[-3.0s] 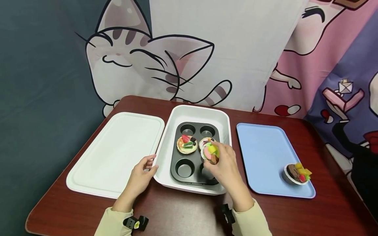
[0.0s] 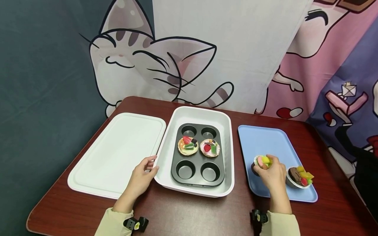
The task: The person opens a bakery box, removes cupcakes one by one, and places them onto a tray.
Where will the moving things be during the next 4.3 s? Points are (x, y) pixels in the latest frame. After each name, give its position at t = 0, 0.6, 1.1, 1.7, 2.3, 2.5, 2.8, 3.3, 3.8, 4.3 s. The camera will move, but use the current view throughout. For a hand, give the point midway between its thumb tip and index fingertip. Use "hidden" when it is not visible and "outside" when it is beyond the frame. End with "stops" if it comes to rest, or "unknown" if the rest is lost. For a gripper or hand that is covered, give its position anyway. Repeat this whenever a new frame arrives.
right hand: (263, 162) (264, 165) (265, 160) (259, 154) (254, 150) (253, 149) (253, 146) (250, 143) (243, 139) (235, 133)

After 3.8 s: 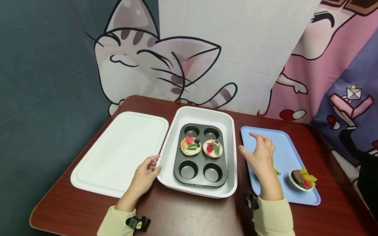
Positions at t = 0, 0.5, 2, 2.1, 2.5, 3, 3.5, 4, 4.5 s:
right hand: (247, 141) (239, 135) (215, 127) (213, 127) (208, 131) (204, 139) (203, 149) stops

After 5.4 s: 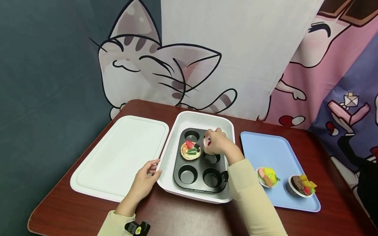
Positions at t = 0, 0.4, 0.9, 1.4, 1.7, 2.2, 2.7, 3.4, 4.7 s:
pink frosted cupcake with red berry: (212, 144) (213, 144) (218, 142) (223, 142) (226, 142) (229, 142) (232, 142) (239, 143) (255, 148)
right hand: (206, 143) (207, 143) (212, 141) (218, 142) (220, 142) (222, 141) (227, 139) (234, 141) (253, 144)

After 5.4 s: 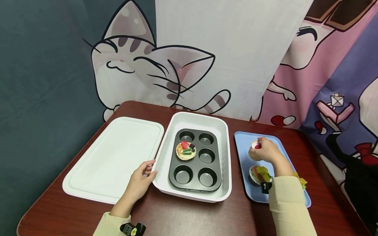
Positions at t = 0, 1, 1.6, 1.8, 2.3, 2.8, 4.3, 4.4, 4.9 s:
pink frosted cupcake with red berry: (257, 149) (271, 156) (277, 159) (278, 159) (281, 161) (285, 165) stops
right hand: (256, 145) (270, 151) (277, 156) (278, 156) (280, 158) (283, 150) (259, 136) (256, 135) (245, 132)

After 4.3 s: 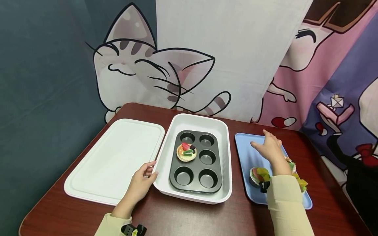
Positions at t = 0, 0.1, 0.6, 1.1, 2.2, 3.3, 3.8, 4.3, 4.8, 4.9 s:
right hand: (259, 137) (256, 136) (245, 133) (237, 131) (220, 129) (211, 128) (206, 130) (201, 132) (194, 134) (193, 135)

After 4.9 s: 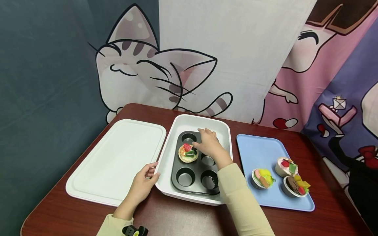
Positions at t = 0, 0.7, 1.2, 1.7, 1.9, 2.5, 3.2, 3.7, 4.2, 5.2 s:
cream cupcake with strawberry and green topping: (188, 153) (188, 153) (188, 153) (187, 153) (187, 153) (188, 152) (188, 145) (191, 144) (194, 143) (205, 142)
right hand: (195, 136) (186, 143) (182, 149) (181, 153) (182, 154) (183, 153) (184, 146) (187, 144) (190, 143) (202, 141)

